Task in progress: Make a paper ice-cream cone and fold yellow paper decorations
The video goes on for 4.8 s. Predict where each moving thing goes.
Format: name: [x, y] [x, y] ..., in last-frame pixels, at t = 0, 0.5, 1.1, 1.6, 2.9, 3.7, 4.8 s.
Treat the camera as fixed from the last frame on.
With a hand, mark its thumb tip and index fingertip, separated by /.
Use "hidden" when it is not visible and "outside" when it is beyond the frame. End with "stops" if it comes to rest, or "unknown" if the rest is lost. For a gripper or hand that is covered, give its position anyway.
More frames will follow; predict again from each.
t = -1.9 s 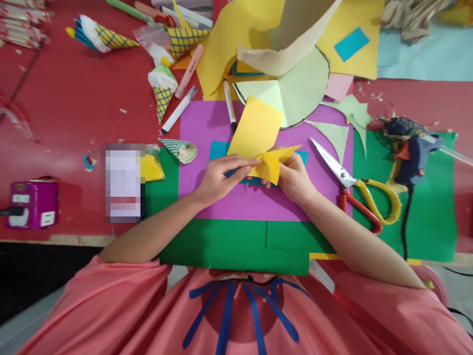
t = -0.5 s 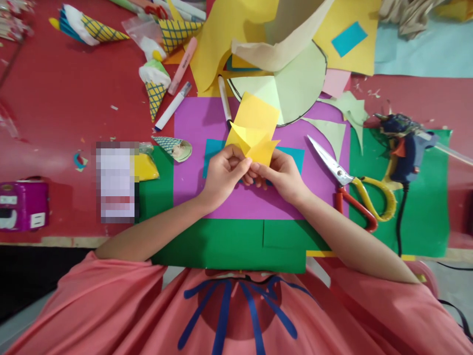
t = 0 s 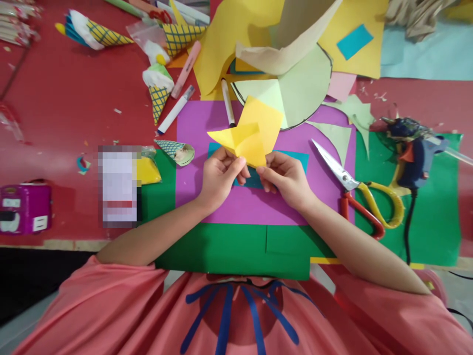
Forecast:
folded yellow paper: [245, 144] [252, 151] [255, 160] [261, 171] [255, 176] [258, 179] [261, 184]
left hand: [247, 155]/[239, 163] [257, 162]/[248, 166] [251, 182]/[246, 181] [253, 186]/[255, 180] [253, 177]/[249, 172] stops
right hand: [255, 167]/[263, 170] [261, 164]/[265, 166] [262, 164]/[267, 171] [267, 162]/[267, 166] [261, 169]/[266, 175] [264, 170]/[267, 176] [259, 167]/[266, 170]

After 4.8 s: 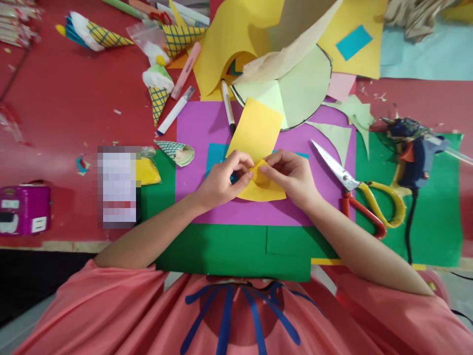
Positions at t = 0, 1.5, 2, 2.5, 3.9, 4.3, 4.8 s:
folded yellow paper: [261, 184] [263, 191] [259, 181] [258, 183] [253, 180] stops
left hand: [253, 176]/[251, 169] [258, 185]/[235, 191] [253, 174]/[237, 186] [255, 175]/[239, 187] [249, 170]/[250, 172] [250, 171]/[252, 175] [246, 171]/[250, 159]
right hand: [259, 168]/[267, 170] [257, 176]/[266, 172] [258, 177]/[254, 167] [261, 176]/[255, 169] [254, 177]/[254, 169] [256, 174]/[257, 173] [258, 170]/[262, 174]

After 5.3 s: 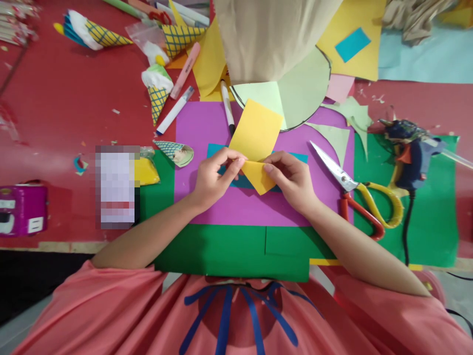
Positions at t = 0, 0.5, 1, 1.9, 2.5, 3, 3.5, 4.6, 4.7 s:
left hand: [243, 161]/[243, 163] [250, 170]/[248, 174] [254, 173]/[248, 179] [243, 190]/[253, 184] [246, 195]/[256, 183] [244, 192]/[253, 182] [242, 190]/[252, 183] stops
right hand: [264, 164]/[265, 170] [262, 168]/[263, 175] [259, 170]/[258, 175] [267, 165]/[261, 164] [272, 176]/[269, 173] [279, 171]/[269, 166] [276, 179]/[274, 172] [271, 183]/[266, 182] [276, 179]/[270, 181]

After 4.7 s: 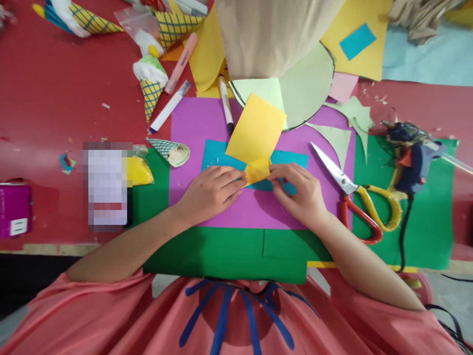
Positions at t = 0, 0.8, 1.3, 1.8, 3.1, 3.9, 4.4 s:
left hand: [238, 189]/[248, 183] [238, 190]/[246, 186] [238, 189]/[244, 188] [239, 189]/[243, 189] [242, 193]/[248, 186] [236, 200]/[242, 188] [236, 200]/[241, 191]
right hand: [275, 181]/[269, 183] [263, 177]/[256, 150] [258, 180]/[248, 163] [263, 181]/[248, 164] [265, 194]/[252, 183] [275, 201]/[261, 182] [263, 189]/[251, 171]

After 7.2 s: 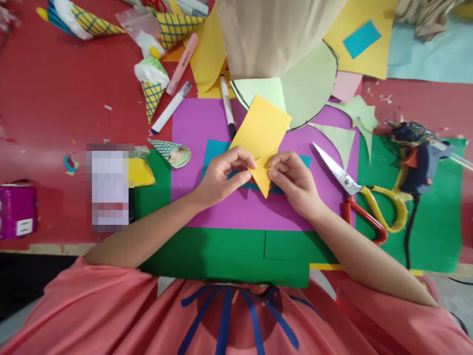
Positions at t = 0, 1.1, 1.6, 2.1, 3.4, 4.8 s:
left hand: [252, 172]/[252, 169] [257, 173]/[250, 172] [258, 174]/[251, 166] [261, 173]/[245, 189] [249, 176]/[243, 183] [256, 171]/[246, 177]
right hand: [269, 170]/[270, 168] [264, 177]/[270, 169] [267, 174]/[278, 172] [265, 178]/[268, 161] [271, 166]/[274, 179] [267, 178]/[270, 178]

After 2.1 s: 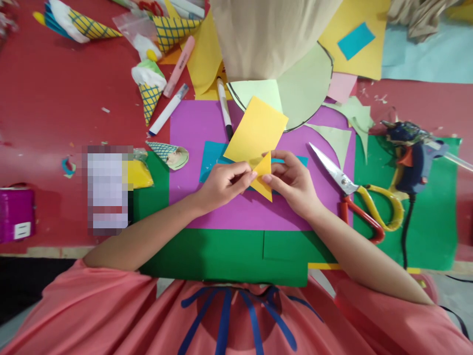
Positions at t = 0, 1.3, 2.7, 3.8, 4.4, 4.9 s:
folded yellow paper: [263, 177] [264, 175] [256, 179] [252, 176] [250, 184] [248, 182]
scissors with red and yellow handles: [356, 193] [356, 193] [356, 193] [355, 190] [329, 208] [292, 234]
left hand: [258, 174]/[242, 189] [246, 177]/[240, 184] [253, 173]/[243, 178] [258, 171]/[246, 184] [253, 174]/[243, 186] [248, 177]/[241, 193]
right hand: [262, 178]/[265, 162] [268, 167]/[271, 180] [264, 179]/[267, 179] [355, 211]/[359, 182] unknown

